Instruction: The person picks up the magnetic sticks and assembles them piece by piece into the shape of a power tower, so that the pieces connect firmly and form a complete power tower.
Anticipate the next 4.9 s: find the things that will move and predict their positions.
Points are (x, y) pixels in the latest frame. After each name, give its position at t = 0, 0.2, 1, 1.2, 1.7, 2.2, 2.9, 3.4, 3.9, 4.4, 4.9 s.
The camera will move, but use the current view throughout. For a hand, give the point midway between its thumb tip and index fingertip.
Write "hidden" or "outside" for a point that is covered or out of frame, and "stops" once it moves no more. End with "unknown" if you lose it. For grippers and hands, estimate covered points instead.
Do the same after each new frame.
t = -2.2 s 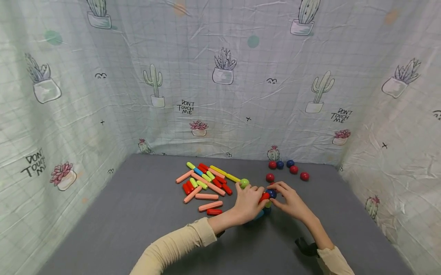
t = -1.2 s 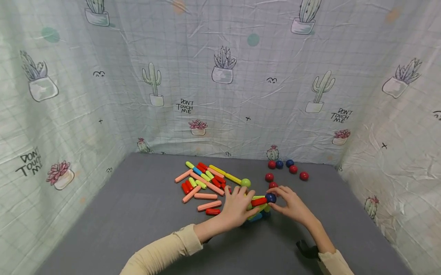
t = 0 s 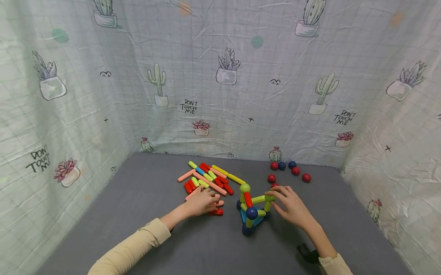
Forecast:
short red magnetic stick: (248, 199) (248, 199) hidden hidden hidden (246, 197) (249, 195) (249, 195) (251, 193) (254, 194) (257, 193)
short red magnetic stick: (216, 212) (217, 212) (262, 204) (261, 206) (261, 206) (258, 207) (256, 206) (255, 205) (248, 204) (245, 200) (247, 194)
left hand: (218, 207) (215, 213) (262, 206) (260, 209) (259, 210) (250, 215) (246, 206) (245, 205) (241, 197) (197, 186) (185, 190)
right hand: (268, 201) (268, 201) (268, 202) (268, 202) (268, 204) (268, 205) (264, 210) (257, 209) (263, 193) (264, 200) (265, 204)

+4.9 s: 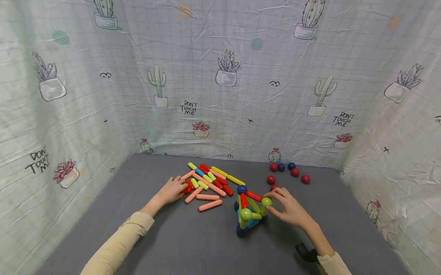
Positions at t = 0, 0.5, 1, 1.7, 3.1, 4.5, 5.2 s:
magnetic stick-and-ball tower: (251, 212) (251, 212) (253, 218) (260, 213) (252, 202) stops
short red magnetic stick: (187, 189) (223, 189) (260, 206) (261, 206) (253, 196) stops
short red magnetic stick: (191, 185) (191, 185) (191, 185) (191, 185) (189, 188) (242, 183) (242, 183)
left hand: (185, 191) (224, 193) (259, 210) (256, 211) (188, 187) (226, 178) (223, 181)

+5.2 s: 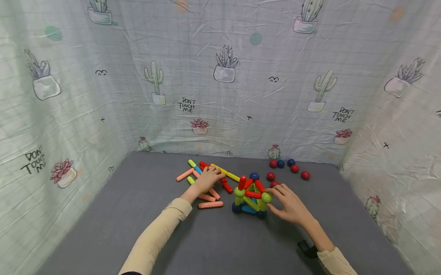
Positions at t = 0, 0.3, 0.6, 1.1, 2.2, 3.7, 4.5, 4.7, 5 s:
short red magnetic stick: hidden (232, 164) (230, 169) (255, 167) stops
short red magnetic stick: (227, 188) (227, 188) (227, 188) (227, 188) (227, 187) (273, 187) (270, 187) stops
short lime green magnetic stick: hidden (228, 173) (232, 197) (232, 197) (232, 197) hidden hidden hidden hidden
left hand: (222, 179) (232, 167) (232, 170) (256, 168) (226, 188) (274, 189) (244, 184) (243, 187) (241, 189)
right hand: (265, 201) (265, 200) (265, 201) (266, 200) (266, 198) (272, 198) (273, 191) (273, 187) (272, 187)

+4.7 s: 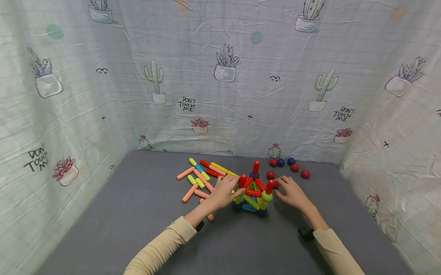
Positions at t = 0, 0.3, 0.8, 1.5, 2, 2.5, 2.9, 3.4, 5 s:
red magnetic ball: (276, 185) (276, 186) (271, 161) (245, 175) stops
red magnetic ball: (271, 175) (271, 175) (271, 175) (271, 175) (272, 177) (245, 167) (222, 163) stops
left hand: (243, 188) (241, 190) (245, 187) (241, 192) (242, 192) (243, 191) (242, 192) (242, 191) (233, 182)
right hand: (273, 188) (273, 187) (267, 165) (268, 166) (271, 178) (254, 171) (252, 167) (269, 166) (268, 167)

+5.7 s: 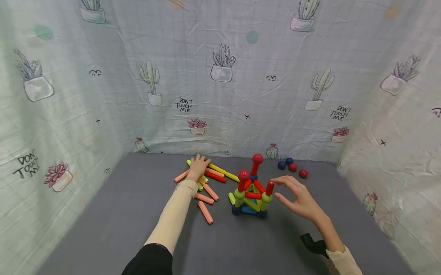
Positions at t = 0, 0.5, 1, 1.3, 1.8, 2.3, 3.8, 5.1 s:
red magnetic ball: hidden hidden hidden hidden (227, 152) (279, 179) (272, 182) (271, 181)
long pink magnetic stick: (205, 212) (205, 212) (205, 212) (205, 212) (205, 212) (205, 212) (205, 212) (251, 206)
left hand: (207, 163) (205, 167) (204, 166) (202, 168) (227, 154) (278, 180) (215, 196) (245, 199)

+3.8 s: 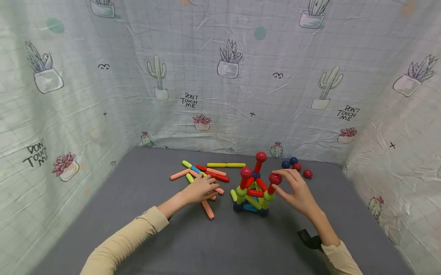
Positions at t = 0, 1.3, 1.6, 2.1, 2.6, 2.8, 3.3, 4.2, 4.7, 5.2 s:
short red magnetic stick: (250, 182) (250, 182) (250, 182) (250, 182) (250, 182) (250, 182) (250, 182) (262, 184) stops
short red magnetic stick: (258, 167) (258, 167) (258, 167) (258, 167) (258, 167) (258, 167) (258, 167) (273, 182) stops
short red magnetic stick: (271, 189) (271, 189) (271, 189) (271, 189) (271, 189) (271, 189) (271, 189) (249, 190) stops
red magnetic ball: (246, 173) (246, 173) (246, 173) (246, 173) (246, 173) (246, 173) (246, 173) (251, 159) stops
red magnetic ball: (275, 178) (275, 178) (275, 178) (275, 178) (276, 178) (274, 178) (274, 177) (251, 179) stops
red magnetic ball: (261, 157) (261, 157) (261, 157) (261, 157) (261, 157) (261, 157) (261, 157) (278, 172) stops
long pink magnetic stick: (207, 209) (253, 201) (255, 197) (258, 190) (261, 184) (258, 184) (257, 183) (250, 169) stops
left hand: (218, 192) (247, 195) (258, 185) (260, 182) (257, 174) (254, 174) (237, 187) (239, 173) (213, 174) (210, 189)
right hand: (273, 181) (272, 180) (272, 181) (272, 180) (274, 180) (272, 181) (274, 190) (255, 203) (283, 172) (280, 173)

